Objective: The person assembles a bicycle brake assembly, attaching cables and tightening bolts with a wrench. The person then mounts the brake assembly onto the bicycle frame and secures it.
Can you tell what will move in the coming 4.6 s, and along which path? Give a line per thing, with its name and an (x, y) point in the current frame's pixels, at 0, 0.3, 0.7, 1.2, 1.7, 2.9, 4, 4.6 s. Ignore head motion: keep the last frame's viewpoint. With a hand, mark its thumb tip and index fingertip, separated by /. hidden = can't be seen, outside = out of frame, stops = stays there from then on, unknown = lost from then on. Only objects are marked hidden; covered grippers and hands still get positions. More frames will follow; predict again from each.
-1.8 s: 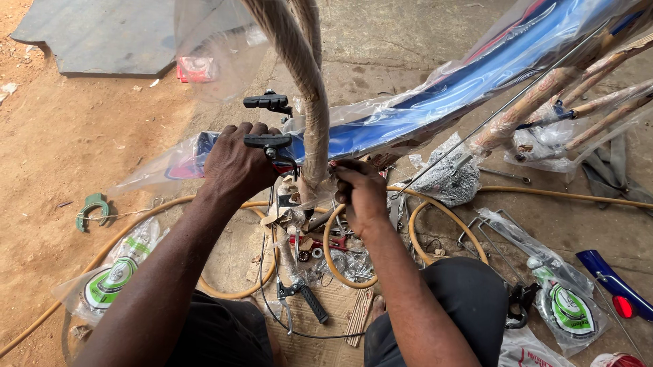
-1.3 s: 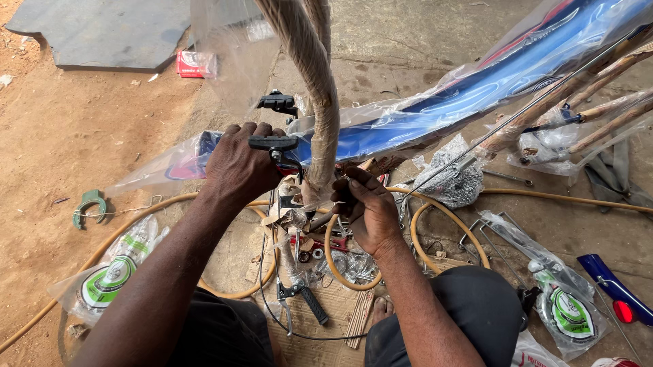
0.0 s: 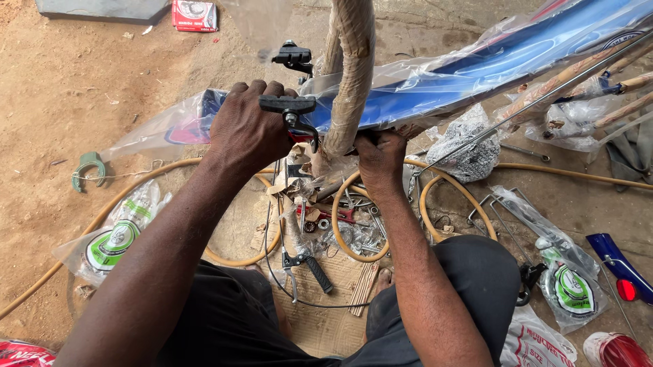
blue mudguard in plastic wrap: (447, 87) (450, 85) (452, 88) (455, 86) (457, 86) (462, 83) (461, 81) (436, 101)
left hand: (311, 135)/(286, 101) (310, 136)/(290, 103) (310, 133)/(293, 105) (311, 131)/(297, 107) (310, 132)/(297, 106) (306, 128)/(290, 104) (303, 126)/(291, 105) (298, 123)/(283, 106)
right hand: (354, 139)/(353, 144) (358, 137)/(352, 141) (356, 139)/(350, 150) (358, 140)/(349, 144) (358, 142)/(348, 152) (362, 138)/(354, 153) (355, 137)/(348, 150) (383, 200)/(380, 198)

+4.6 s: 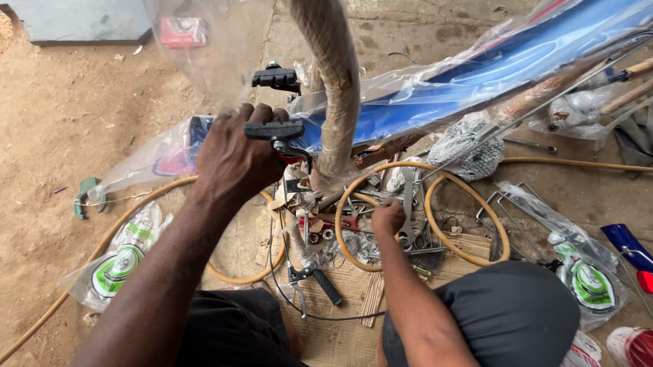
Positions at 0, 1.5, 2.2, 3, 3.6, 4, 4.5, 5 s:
black brake caliper: (280, 133) (297, 124) (279, 124) (292, 128) (297, 128) (296, 137) (286, 124) (289, 121)
blue mudguard in plastic wrap: (434, 104) (475, 83) (445, 83) (462, 82) (464, 79) (474, 91) (462, 80) (466, 79)
paper-wrapped bicycle frame with fork: (338, 135) (356, 117) (329, 118) (350, 123) (357, 122) (357, 122) (342, 126) (350, 124)
metal pliers: hidden (403, 184) (361, 169) (370, 185) (359, 189) (368, 185) (354, 182) (358, 184)
left hand: (293, 137)/(277, 120) (302, 144)/(288, 122) (302, 144)/(277, 124) (310, 154)/(286, 124) (307, 147)/(284, 133) (276, 146)/(288, 106) (295, 106)/(274, 68) (309, 103)/(283, 79)
right hand: (387, 203)/(384, 201) (398, 189)/(397, 177) (352, 188)/(357, 174) (359, 217)/(368, 164) (353, 223)/(355, 157) (362, 213)/(361, 157) (346, 207)/(349, 150) (342, 202)/(353, 145)

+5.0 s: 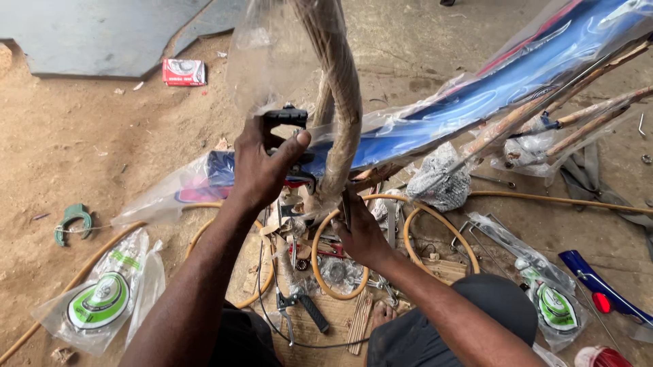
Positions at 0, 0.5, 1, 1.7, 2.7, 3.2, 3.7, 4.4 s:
blue mudguard in plastic wrap: (435, 121) (444, 112) (438, 111) (442, 110) (426, 124) (423, 123) (420, 125) (433, 129)
paper-wrapped bicycle frame with fork: (342, 155) (351, 149) (355, 148) (362, 147) (340, 157) (335, 158) (329, 157) (336, 159)
left hand: (310, 136)/(284, 116) (315, 138)/(285, 105) (309, 134)/(291, 117) (310, 130)/(287, 111) (300, 134)/(294, 128) (296, 135)/(289, 125) (292, 137)/(282, 120) (302, 134)/(293, 124)
right hand: (331, 226)/(342, 175) (327, 222)/(340, 172) (341, 227)/(353, 188) (330, 221)/(341, 175) (320, 225)/(340, 178) (326, 225)/(341, 174) stops

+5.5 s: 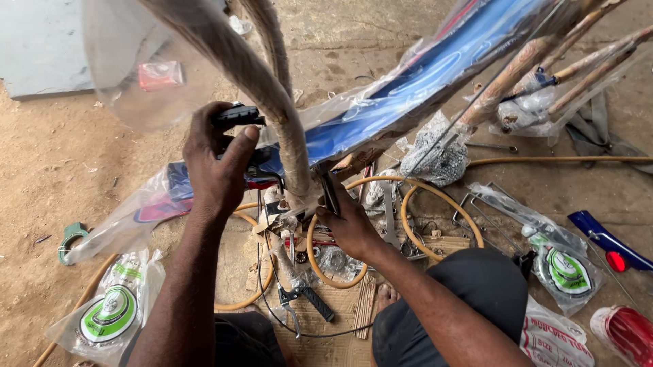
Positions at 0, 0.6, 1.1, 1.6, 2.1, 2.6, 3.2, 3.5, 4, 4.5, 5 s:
black brake caliper: (245, 149) (249, 147) (257, 147) (259, 151) (262, 149) (267, 148) (268, 148) (268, 148) (270, 147) stops
blue mudguard in plastic wrap: (386, 110) (389, 108) (397, 108) (397, 113) (398, 109) (401, 108) (398, 109) (400, 108) (403, 106) stops
paper-wrapped bicycle frame with fork: (293, 153) (302, 149) (311, 148) (310, 152) (315, 149) (320, 147) (319, 147) (323, 145) (327, 142) stops
metal pliers: (330, 195) (347, 200) (355, 198) (344, 205) (334, 208) (333, 208) (338, 209) (334, 209) (334, 208) (335, 206) (341, 207)
left hand: (251, 130)/(232, 108) (260, 129)/(235, 106) (266, 130)/(242, 106) (272, 134)/(246, 108) (274, 129)/(259, 108) (281, 132)/(260, 112) (280, 133)/(257, 110) (280, 131)/(271, 114) (283, 132)/(268, 112) (284, 132)/(263, 111) (286, 133)/(268, 114)
right hand: (318, 213)/(324, 171) (334, 228)/(337, 192) (349, 227)/(346, 201) (337, 223)/(335, 180) (323, 219)/(331, 158) (316, 223)/(317, 179) (324, 229)/(330, 180) (320, 223)/(323, 170) (319, 228)/(324, 187) (318, 220)/(323, 172) (329, 218)/(330, 175)

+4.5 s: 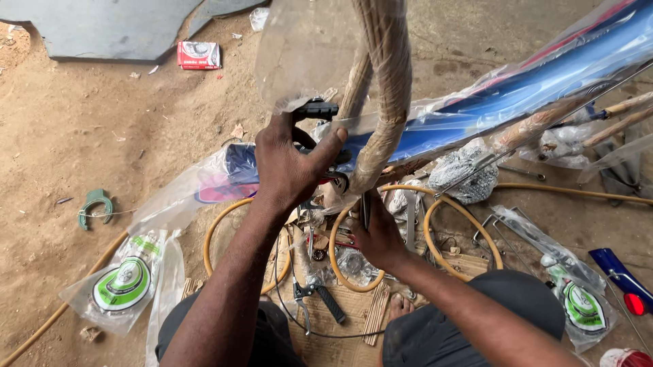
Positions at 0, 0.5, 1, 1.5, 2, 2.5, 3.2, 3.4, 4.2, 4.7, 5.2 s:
blue mudguard in plastic wrap: (469, 121) (471, 121) (471, 121) (473, 118) (473, 119) (473, 120) (474, 118) (475, 115) (478, 117) (481, 114) (482, 112)
paper-wrapped bicycle frame with fork: (382, 146) (384, 145) (385, 145) (384, 145) (386, 144) (387, 145) (387, 142) (390, 140) (397, 142) stops
metal pliers: (365, 210) (371, 211) (379, 212) (388, 210) (400, 209) (394, 210) (372, 208) (398, 209) (388, 211) (402, 211) (398, 208)
right hand: (346, 221)/(359, 174) (358, 221)/(364, 178) (368, 226)/(377, 190) (377, 219)/(377, 196) (379, 225)/(379, 210) (385, 228)/(388, 202) (353, 221)/(359, 200) (390, 228)/(393, 204) (380, 221)/(381, 203) (385, 227)/(387, 210) (385, 225)/(394, 198)

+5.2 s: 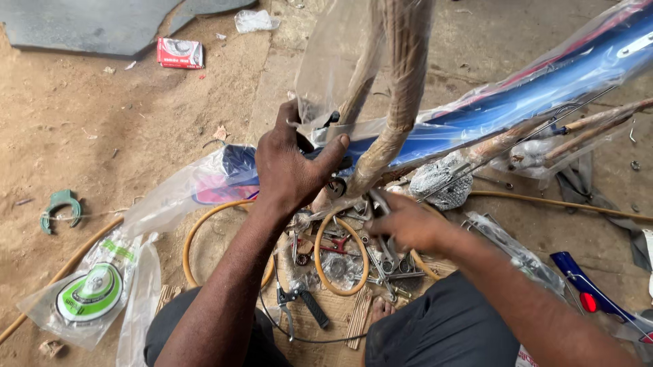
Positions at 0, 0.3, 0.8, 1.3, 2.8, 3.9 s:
black brake caliper: (324, 151) (325, 151) (325, 150) (323, 151) (316, 148) (308, 145)
blue mudguard in plastic wrap: (465, 124) (466, 124) (469, 121) (465, 122) (461, 125) (450, 128)
paper-wrapped bicycle frame with fork: (386, 148) (387, 148) (389, 145) (389, 146) (380, 146) (366, 152)
metal pliers: (382, 213) (367, 214) (372, 214) (383, 213) (381, 209) (373, 212)
left hand: (344, 139)/(308, 104) (343, 141)/(305, 107) (344, 141)/(307, 106) (341, 138)/(303, 103) (336, 131)/(299, 104) (326, 130)/(298, 105)
right hand: (370, 229)/(377, 203) (357, 228)/(363, 196) (367, 225)/(368, 207) (369, 228)/(369, 220) (372, 228)/(376, 197) (361, 228)/(362, 205)

